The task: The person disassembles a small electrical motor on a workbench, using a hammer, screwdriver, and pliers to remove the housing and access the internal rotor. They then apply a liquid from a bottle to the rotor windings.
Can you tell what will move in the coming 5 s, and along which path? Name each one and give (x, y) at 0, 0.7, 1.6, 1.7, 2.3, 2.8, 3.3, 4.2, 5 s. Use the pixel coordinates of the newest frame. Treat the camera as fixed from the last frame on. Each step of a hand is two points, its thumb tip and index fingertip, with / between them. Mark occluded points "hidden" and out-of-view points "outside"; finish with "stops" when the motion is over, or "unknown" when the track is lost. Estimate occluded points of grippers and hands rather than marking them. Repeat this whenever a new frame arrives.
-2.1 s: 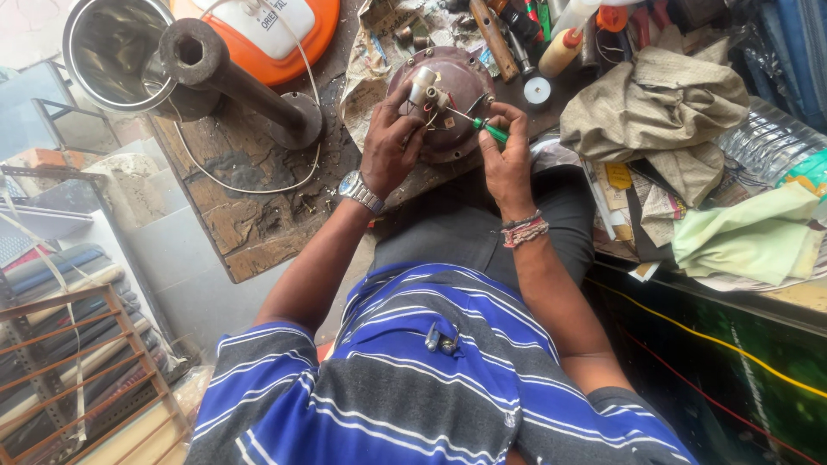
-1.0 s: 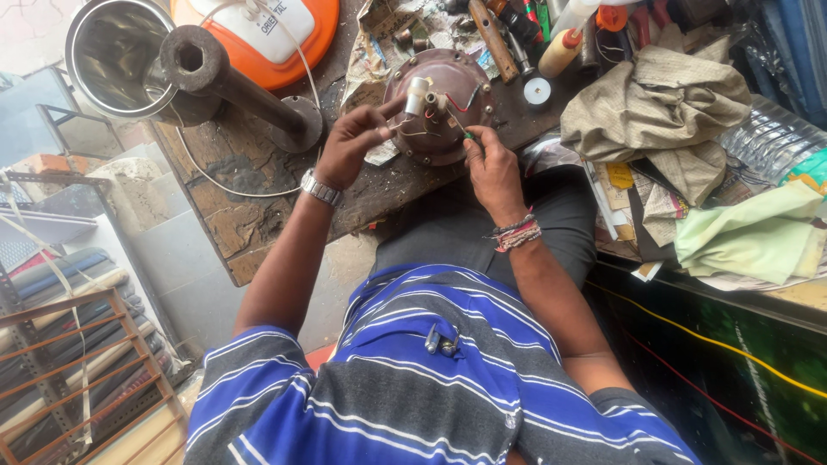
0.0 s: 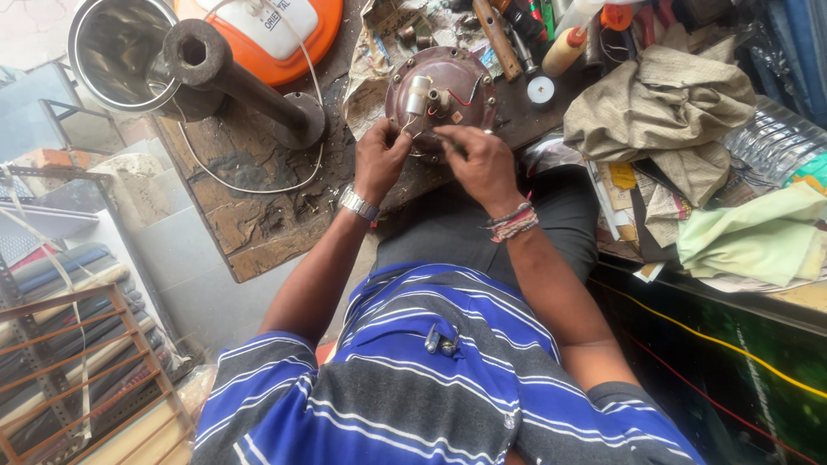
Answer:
small green-handled screwdriver: hidden hidden (485, 157) (490, 162) (497, 137) (483, 105) (484, 105) (469, 121) (471, 117)
cylindrical capacitor with wires: (417, 96) (411, 88) (334, 151) (318, 179) (307, 175) stops
left hand: (406, 133)/(401, 141) (385, 108)/(387, 112) (332, 144)/(319, 147) (310, 156)/(303, 153) (426, 109)/(411, 101) (434, 98)/(417, 78) (448, 101)/(423, 71) (433, 117)/(445, 63) (424, 114)/(445, 68)
right hand: (444, 144)/(441, 129) (425, 129)/(413, 117) (466, 153)/(472, 129) (471, 157)/(479, 134) (483, 141)/(487, 121) (466, 106)/(473, 97) (478, 105)/(478, 97) (466, 121)/(469, 113) (467, 122)/(471, 108)

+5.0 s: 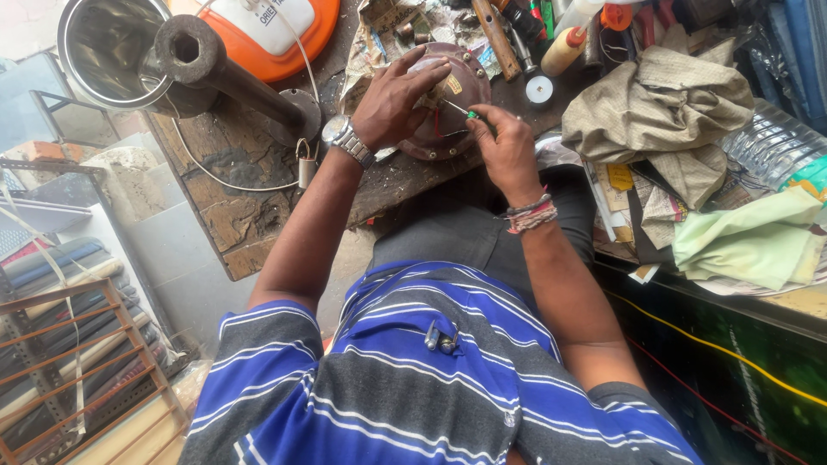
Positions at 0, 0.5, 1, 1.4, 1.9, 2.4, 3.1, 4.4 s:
left hand: (424, 111)/(446, 66) (430, 104)/(446, 63) (430, 104)/(442, 65) (429, 108)/(450, 55) (434, 105)/(448, 90) (429, 100)/(450, 84) (431, 107)/(439, 101) (434, 104)/(445, 97)
right hand: (468, 120)/(471, 107) (478, 113)/(470, 97) (478, 104)/(479, 97) (477, 99)/(480, 91) (470, 109)/(479, 97) (467, 114)/(482, 97) (464, 116)/(480, 98) (457, 116)/(474, 110)

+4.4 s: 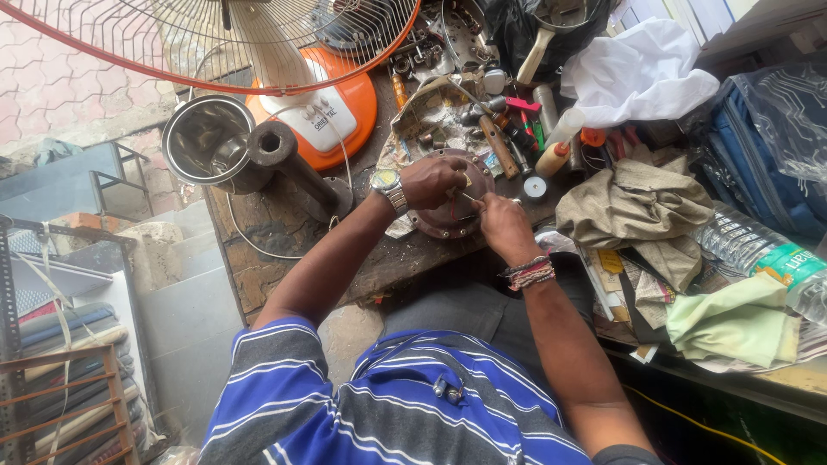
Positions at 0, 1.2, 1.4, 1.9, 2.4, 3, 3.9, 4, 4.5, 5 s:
small green-handled screwdriver: (479, 201) (487, 199) (499, 202) (498, 242) (512, 213) (507, 212) (498, 212) stops
small metal mounting bracket: (457, 189) (461, 184) (424, 203) (327, 253) (308, 228) stops
red-handled pliers: (624, 139) (624, 139) (624, 139) (624, 139) (624, 139) (624, 139) (631, 143) (631, 144) (634, 145) (674, 166)
left hand: (454, 191)/(463, 186) (456, 190)/(467, 183) (475, 193)/(485, 179) (343, 261)/(335, 248) (380, 220)/(377, 204) (447, 192)/(448, 183) (427, 186)/(426, 186) stops
right hand: (472, 203)/(486, 199) (476, 207)/(493, 191) (487, 208)/(501, 196) (485, 243)/(495, 235) (507, 220)/(512, 204) (511, 195)/(512, 182) (626, 165)/(634, 163) (623, 169)/(631, 167) (630, 156)/(653, 159) (684, 171)/(680, 185)

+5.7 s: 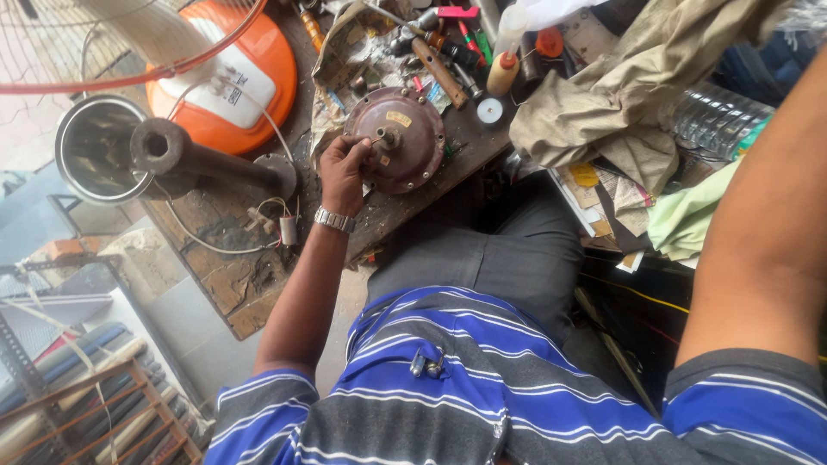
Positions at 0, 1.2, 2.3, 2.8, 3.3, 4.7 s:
red-handled pliers: hidden (494, 103) (390, 159) (391, 186) (464, 197) (591, 87)
crumpled beige cloth: (620, 97) (581, 110) stops
left hand: (366, 142)/(365, 141) (370, 141)/(368, 143) (372, 149)/(371, 148) (365, 143)/(363, 144) (324, 47)/(319, 42) (350, 153)/(349, 159)
right hand: outside (487, 143)/(520, 91) (402, 184)/(422, 170) (412, 171)/(405, 202) (467, 206)/(463, 203) (377, 130)/(381, 119)

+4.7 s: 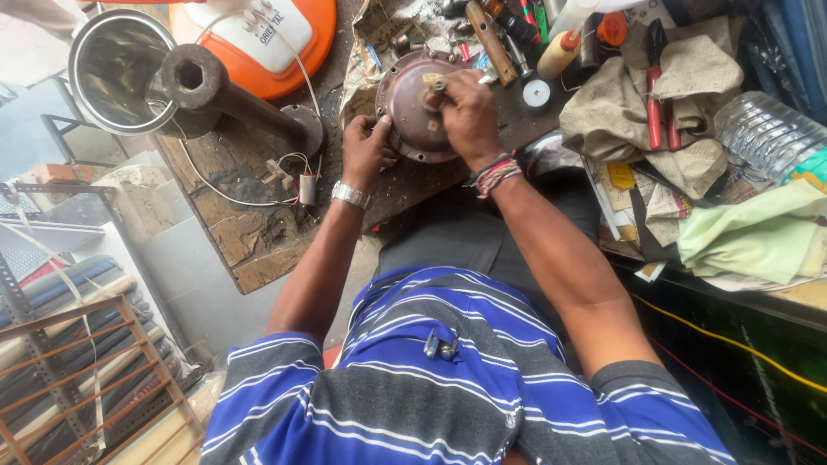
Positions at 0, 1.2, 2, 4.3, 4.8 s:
round maroon motor housing: (428, 106) (411, 86) (412, 75) (409, 76) (402, 84)
left hand: (388, 117)/(385, 124) (418, 117)/(387, 18) (430, 103)/(381, 9) (439, 92)/(377, 10) (423, 112)/(369, 17)
right hand: (425, 97)/(431, 85) (515, 44)/(554, 6) (487, 24)/outside unknown

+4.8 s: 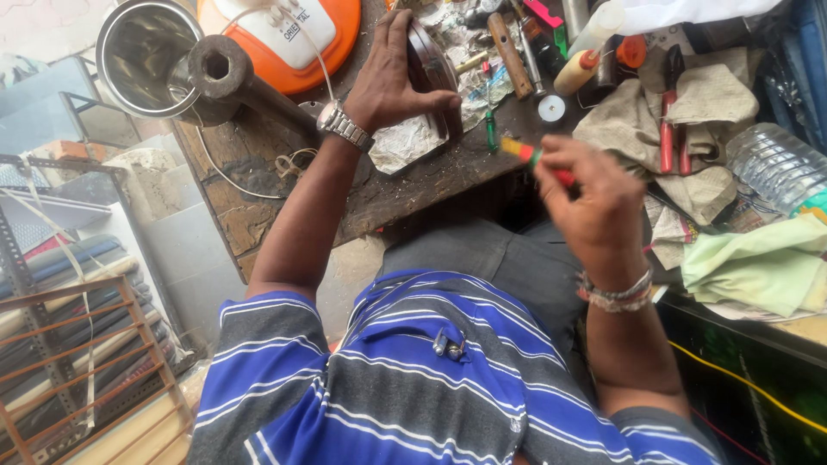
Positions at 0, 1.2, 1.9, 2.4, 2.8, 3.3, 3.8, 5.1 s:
round maroon motor housing: (433, 78) (432, 74) (448, 62) (435, 65) (436, 65) (441, 63) (443, 63) (421, 66)
left hand: (450, 107)/(408, 10) (449, 92)/(404, 1) (472, 101)/outside (452, 86)/outside (454, 91)/outside (458, 85)/outside (460, 88)/outside (429, 49)/outside
right hand: (538, 162)/(548, 144) (522, 193)/(527, 162) (531, 210)/(535, 182) (541, 206)/(545, 180) (517, 187)/(520, 159) (538, 194)/(539, 168) (538, 186)/(538, 158) (547, 194)/(555, 176)

